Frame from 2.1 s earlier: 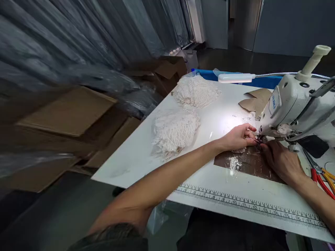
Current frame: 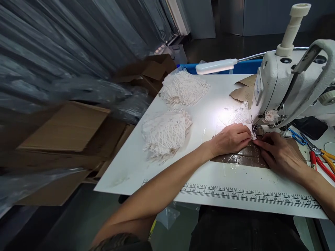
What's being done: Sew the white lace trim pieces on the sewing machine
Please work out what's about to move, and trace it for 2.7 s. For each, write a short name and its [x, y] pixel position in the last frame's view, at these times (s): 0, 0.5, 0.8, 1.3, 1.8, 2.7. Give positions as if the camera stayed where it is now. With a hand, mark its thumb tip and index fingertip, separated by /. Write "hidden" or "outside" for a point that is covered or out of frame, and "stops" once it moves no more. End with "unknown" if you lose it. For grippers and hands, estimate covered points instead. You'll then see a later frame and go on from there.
left hand: [251, 138]/[250, 140] [251, 139]/[250, 140] [251, 139]/[250, 141] [249, 145]/[248, 143] stops
right hand: [262, 149]/[252, 142] [270, 140]/[260, 137] [267, 141]/[259, 137] [260, 148]/[252, 139] [260, 147]/[252, 139] [269, 129]/[267, 139]

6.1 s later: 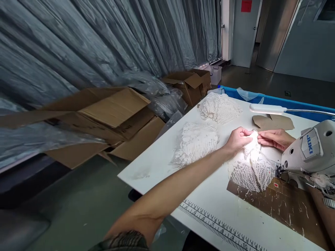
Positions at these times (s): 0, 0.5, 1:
left hand: [253, 140]/[249, 135] [254, 139]/[251, 134] [253, 143]/[255, 131]

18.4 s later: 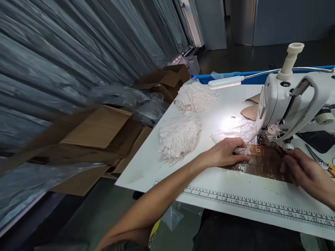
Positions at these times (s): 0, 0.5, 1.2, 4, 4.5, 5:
white lace trim piece: [237, 134] [238, 135] [238, 139] [236, 168] stops
blue thread snips: [282, 153] [258, 149] [261, 149] [294, 170] stops
brown cardboard pattern piece: [252, 108] [252, 108] [252, 108] [245, 110] [246, 108] [244, 113]
left hand: [247, 155]/[243, 153] [245, 151]/[245, 153] [248, 162]/[248, 164] [250, 124]/[250, 129] [245, 116]/[247, 118] [242, 135]/[238, 136]
right hand: [285, 153]/[283, 164] [261, 151]/[259, 144] [262, 153]/[260, 145] unknown

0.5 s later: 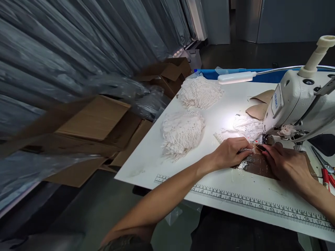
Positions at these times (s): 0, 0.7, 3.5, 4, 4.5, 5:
white lace trim piece: [244, 134] [244, 137] [240, 167] [240, 167] [240, 167] [245, 171]
blue thread snips: [263, 149] [266, 149] [300, 172] [300, 172] [300, 172] hidden
brown cardboard pattern piece: [260, 105] [260, 105] [254, 109] [255, 106] [255, 111] [255, 111]
left hand: [251, 150]/[251, 153] [255, 162]/[254, 164] [256, 123]/[255, 128] [251, 115]/[253, 117] [248, 134]/[243, 134] [261, 152]/[256, 149]

